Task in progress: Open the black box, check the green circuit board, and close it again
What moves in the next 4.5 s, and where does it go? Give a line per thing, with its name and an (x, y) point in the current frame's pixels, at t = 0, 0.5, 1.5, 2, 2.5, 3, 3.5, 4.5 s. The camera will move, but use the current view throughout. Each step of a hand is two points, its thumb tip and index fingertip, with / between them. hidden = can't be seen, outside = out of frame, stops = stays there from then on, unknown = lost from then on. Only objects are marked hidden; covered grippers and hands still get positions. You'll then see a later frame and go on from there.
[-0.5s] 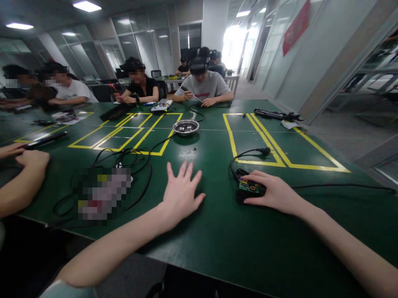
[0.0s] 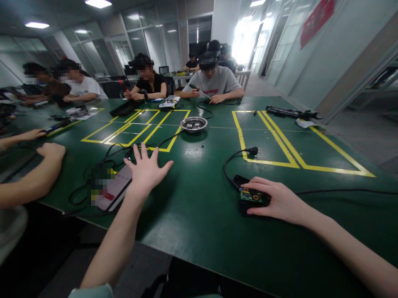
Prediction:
black box lid: (241, 182) (237, 185) (233, 178) (237, 177) stops
black box base: (250, 209) (250, 214) (242, 206) (242, 206) (242, 206) (242, 206) (239, 201) (237, 200)
green circuit board with power cord: (251, 195) (245, 199) (239, 193) (237, 190) (237, 187) (237, 200) (236, 197) (236, 196)
left hand: (171, 161)/(158, 148) (237, 205)/(235, 192) (229, 190)/(227, 188) (228, 188)/(227, 187) (228, 183)/(227, 184) (225, 196)/(223, 200) (227, 202)/(222, 195) (230, 198)/(226, 191)
right hand: (246, 209)/(239, 190) (242, 201)/(235, 195) (232, 200)/(238, 187) (232, 198)/(240, 187) (251, 189)/(251, 188) (252, 200)/(252, 203) (250, 194)/(260, 203) (251, 194)/(254, 195)

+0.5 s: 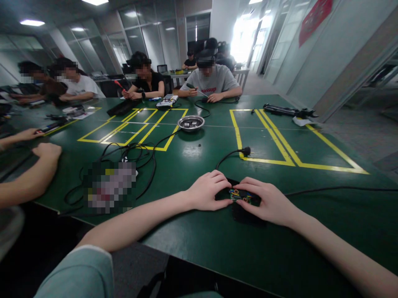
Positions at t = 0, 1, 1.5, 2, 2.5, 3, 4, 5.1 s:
black box lid: (233, 184) (229, 176) (233, 176) (233, 176) (233, 176) (233, 176) (233, 176) (236, 191)
black box base: (245, 213) (238, 204) (238, 204) (238, 204) (238, 204) (235, 199) (234, 199) (236, 203)
green circuit board with power cord: (241, 197) (235, 191) (234, 188) (233, 185) (233, 199) (232, 195) (233, 194) (236, 199)
left hand: (233, 203)/(232, 191) (226, 188)/(224, 187) (225, 187)/(224, 186) (224, 182)/(223, 182) (221, 195)/(219, 198) (223, 200)/(219, 194) (226, 197)/(223, 189) (224, 203)/(230, 187)
right hand: (238, 200)/(232, 193) (228, 198)/(235, 186) (229, 196)/(237, 185) (247, 187)/(248, 186) (248, 199)/(248, 201) (246, 192)/(256, 201) (248, 192)/(251, 193) (245, 197)/(252, 195)

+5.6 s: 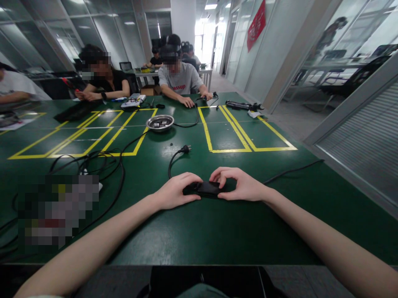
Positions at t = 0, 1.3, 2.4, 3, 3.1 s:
left hand: (200, 198)/(203, 185) (206, 194)/(203, 184) (207, 198)/(204, 185) (206, 191)/(201, 188) (205, 192)/(200, 186)
right hand: (218, 196)/(223, 191) (206, 195)/(206, 186) (209, 193)/(207, 189) (207, 199)/(197, 183) (206, 200)/(198, 184)

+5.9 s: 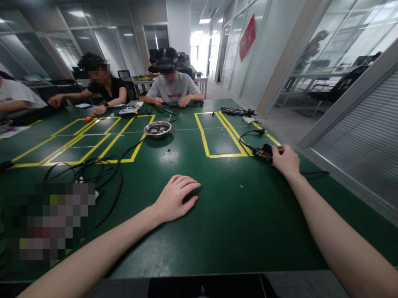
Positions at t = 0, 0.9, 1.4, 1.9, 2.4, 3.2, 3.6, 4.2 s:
black box lid: (259, 153) (260, 153) (239, 155) (202, 188) (200, 179) (200, 177) (204, 180) (204, 180)
black box base: (267, 158) (251, 163) (241, 166) (209, 214) (208, 209) stops
green circuit board with power cord: (267, 154) (274, 153) (243, 159) (207, 201) (204, 192) (203, 191) (205, 195) (205, 205)
left hand: (196, 197)/(202, 188) (197, 198)/(202, 193) (198, 198)/(203, 191) (202, 207)/(199, 201) (197, 196)/(195, 194) (196, 194)/(195, 189) (196, 200)/(195, 194) (197, 214)/(196, 202)
right hand: (272, 147)/(272, 148) (262, 150)/(269, 149) (233, 164)/(238, 159) (206, 217)/(198, 198) (203, 215)/(198, 183) (202, 195)/(200, 180) (215, 193)/(216, 192) (217, 205)/(223, 207)

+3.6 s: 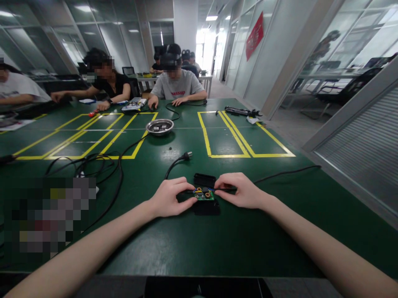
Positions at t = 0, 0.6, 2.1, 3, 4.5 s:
black box lid: (205, 180) (205, 180) (202, 180) (206, 184) (202, 191)
black box base: (207, 208) (205, 210) (205, 200) (205, 200) (202, 196)
green circuit board with power cord: (205, 195) (204, 205) (205, 197) (205, 197) hidden
left hand: (196, 199)/(195, 193) (196, 214)/(196, 202) (192, 193)/(197, 186) (193, 197)/(197, 187) (200, 199)/(199, 188)
right hand: (215, 193)/(216, 192) (217, 206)/(222, 208) (213, 183)/(209, 174) (214, 190)/(215, 186) (207, 199)/(202, 189)

